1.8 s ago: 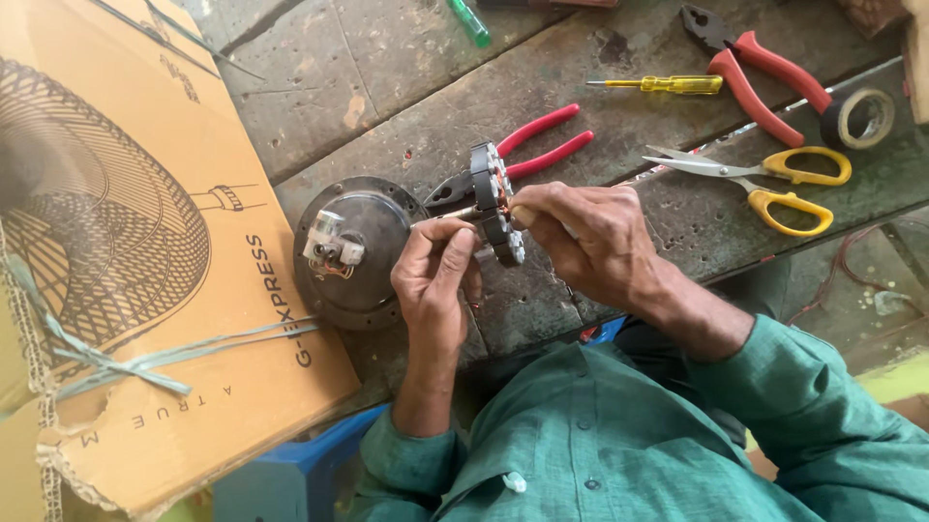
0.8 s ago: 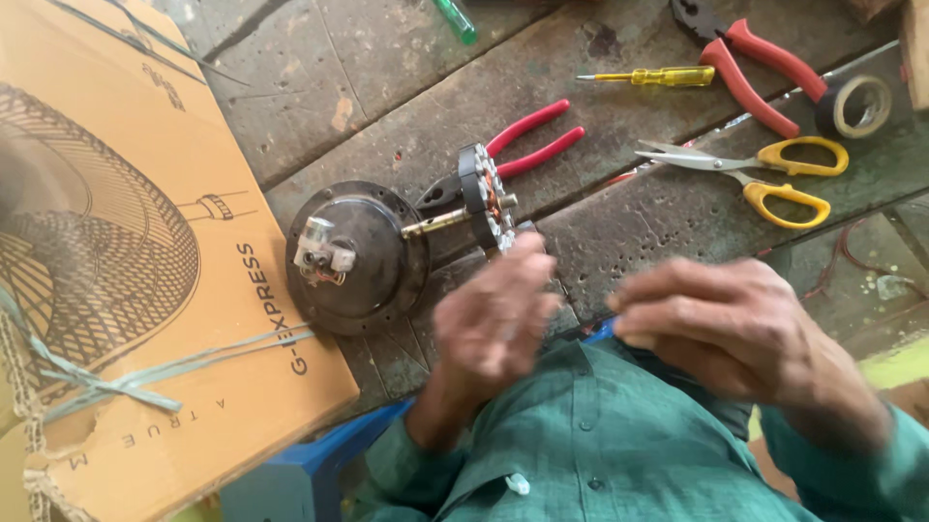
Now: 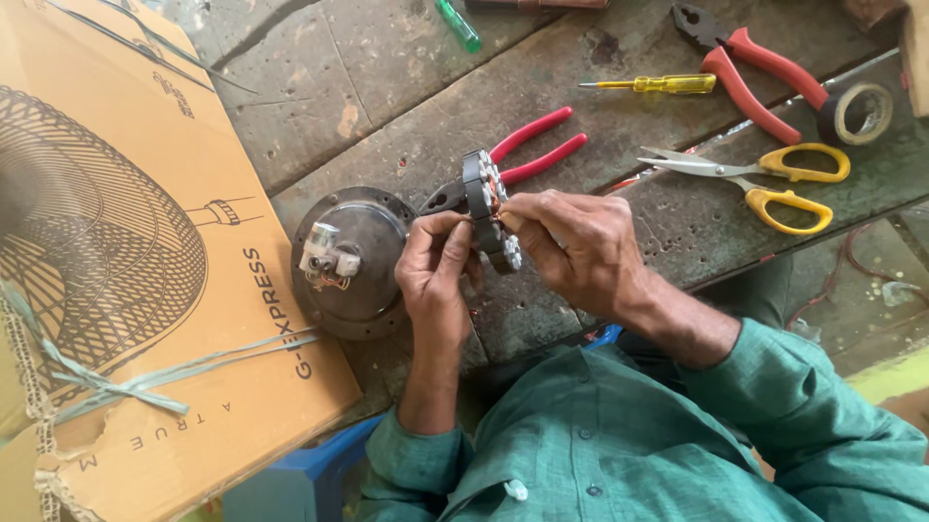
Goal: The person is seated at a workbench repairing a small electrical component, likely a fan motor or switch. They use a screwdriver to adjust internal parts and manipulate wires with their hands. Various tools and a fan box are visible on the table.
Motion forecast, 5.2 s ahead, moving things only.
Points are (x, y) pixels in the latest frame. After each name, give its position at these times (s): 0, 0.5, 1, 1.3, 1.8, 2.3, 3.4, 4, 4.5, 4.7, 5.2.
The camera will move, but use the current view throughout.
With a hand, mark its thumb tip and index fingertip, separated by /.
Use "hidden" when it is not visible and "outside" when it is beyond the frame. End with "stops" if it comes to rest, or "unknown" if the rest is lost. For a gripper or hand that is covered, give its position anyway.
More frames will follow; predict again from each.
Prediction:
thin copper wire: (498, 216) (568, 230) (547, 271) (501, 221) (502, 214) (503, 212) (550, 272) (498, 218) (515, 210) (553, 217) (587, 299)
left hand: (463, 227)/(464, 223) (460, 223)/(462, 215) (571, 302)/(568, 282) (471, 257)/(468, 250) (462, 230)/(461, 224) (466, 228)/(463, 222) (572, 312)/(570, 293) (452, 244)/(456, 237) (462, 224)/(463, 218) (458, 221)/(461, 214) (565, 298)/(559, 274)
right hand: (512, 219)/(508, 202) (631, 234)/(631, 230) (561, 261)/(553, 253) (516, 228)/(517, 215) (514, 218)/(514, 205) (517, 216)/(515, 203) (566, 278)/(563, 268) (513, 224)/(515, 212) (536, 206)/(534, 198) (598, 221)/(601, 216) (630, 328)/(622, 318)

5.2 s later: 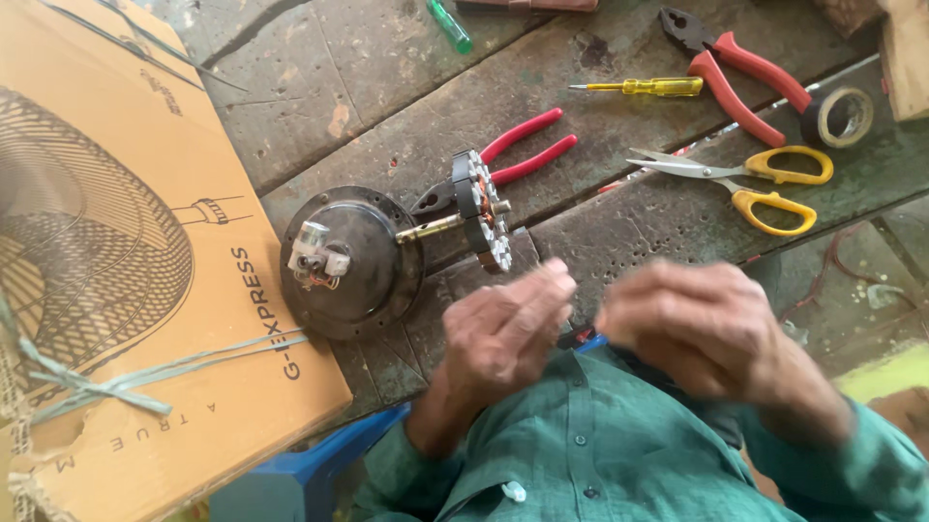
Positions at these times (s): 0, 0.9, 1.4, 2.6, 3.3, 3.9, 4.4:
thin copper wire: (581, 302) (502, 212) (565, 236) (499, 221) (497, 217) (504, 214) (552, 223)
left hand: (559, 300)/(553, 276) (461, 226)/(463, 220) (460, 221)/(462, 212) (458, 244)/(461, 240) (455, 243)/(456, 239) (459, 229)/(461, 225) (468, 225)/(466, 221)
right hand: (623, 330)/(615, 320) (519, 209)/(517, 197) (629, 258)/(632, 251) (512, 224)/(511, 210) (508, 220)/(511, 205) (516, 210)/(520, 201) (602, 230)/(607, 223)

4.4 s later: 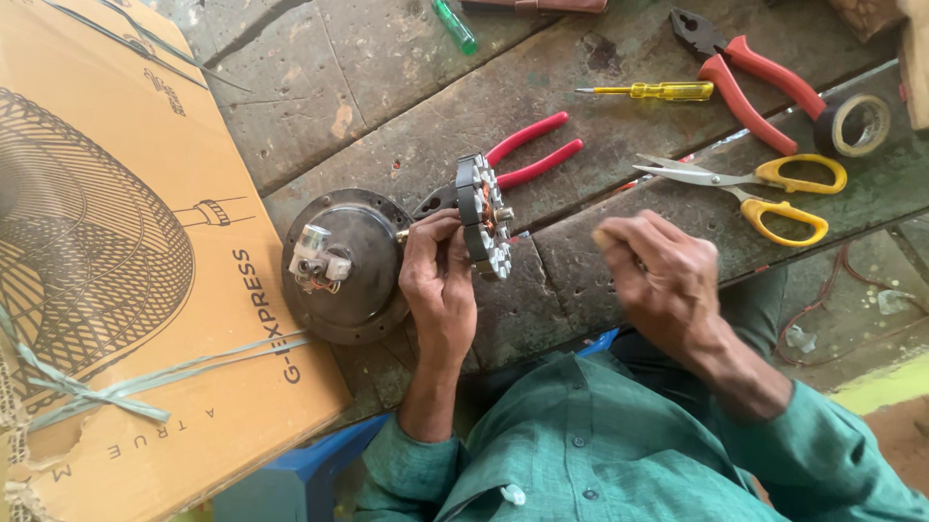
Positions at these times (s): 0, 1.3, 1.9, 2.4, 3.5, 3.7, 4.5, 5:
thin copper wire: (550, 229) (495, 225) (498, 218) (528, 222) (549, 221) (551, 218) (561, 226) (576, 221)
left hand: (463, 230)/(462, 225) (456, 251)/(461, 246) (460, 228)/(462, 226) (468, 224)/(466, 220) (469, 239)/(462, 211) (476, 241)/(464, 209) (467, 246)/(452, 198) (460, 247)/(444, 197)
right hand: (600, 237)/(606, 230) (511, 224)/(510, 215) (510, 214)/(510, 203) (549, 210)/(555, 209) (590, 232)/(596, 226) (593, 231)/(598, 225) (604, 239)/(607, 231) (614, 240)/(622, 232)

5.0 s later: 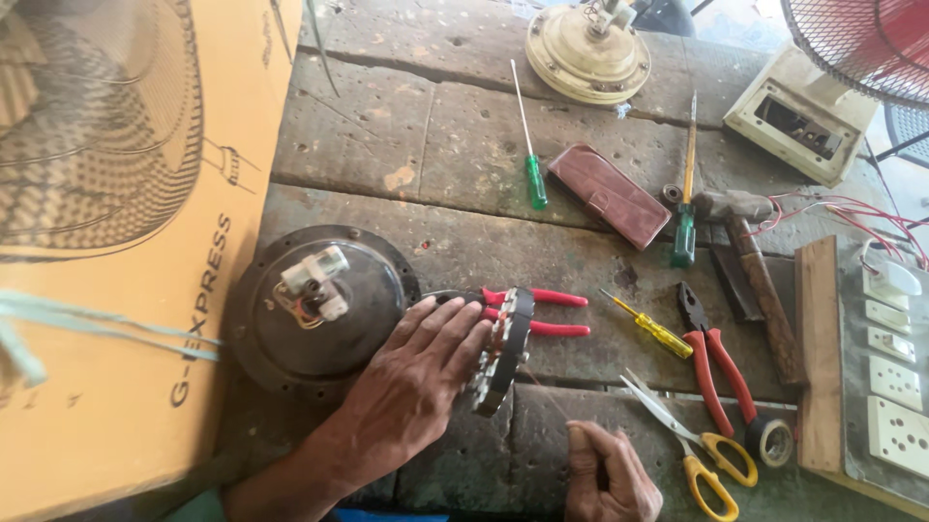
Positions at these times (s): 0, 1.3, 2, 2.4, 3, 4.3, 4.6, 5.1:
left hand: (460, 368)/(482, 317) (457, 365)/(483, 314) (465, 372)/(486, 321) (462, 373)/(482, 329) (459, 389)/(479, 335) (468, 388)/(483, 338) (469, 387)/(482, 336) (468, 391)/(482, 346)

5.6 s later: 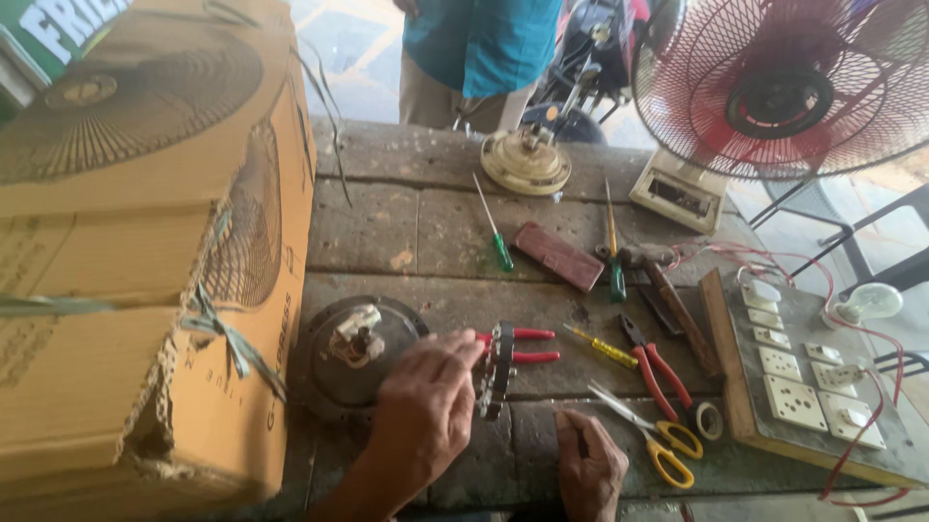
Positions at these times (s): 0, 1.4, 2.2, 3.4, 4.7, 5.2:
left hand: (477, 370)/(481, 341) (448, 371)/(428, 336) (462, 387)/(461, 357) (456, 383)/(460, 351) (491, 439)/(484, 422) (479, 466)/(474, 456)

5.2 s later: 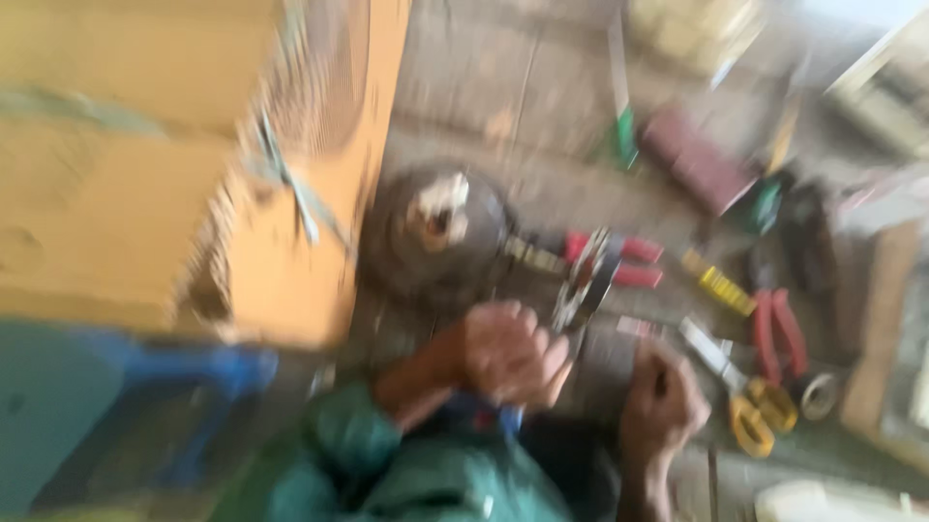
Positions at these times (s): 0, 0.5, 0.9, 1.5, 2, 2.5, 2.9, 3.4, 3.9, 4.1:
left hand: (545, 380)/(543, 371) (558, 369)/(551, 356) (571, 366)/(551, 348) (530, 284)/(538, 248) (524, 284)/(525, 259) (531, 285)/(534, 253) (533, 291)/(536, 253) (534, 296)/(538, 261) (526, 291)/(547, 245) (570, 293)/(543, 252)
right hand: (647, 356)/(649, 352) (625, 354)/(633, 349) (620, 354)/(628, 349) (621, 351)/(629, 348) (621, 354)/(627, 349) (620, 353)/(629, 351) (616, 354)/(625, 351) (619, 351)/(626, 346) stops

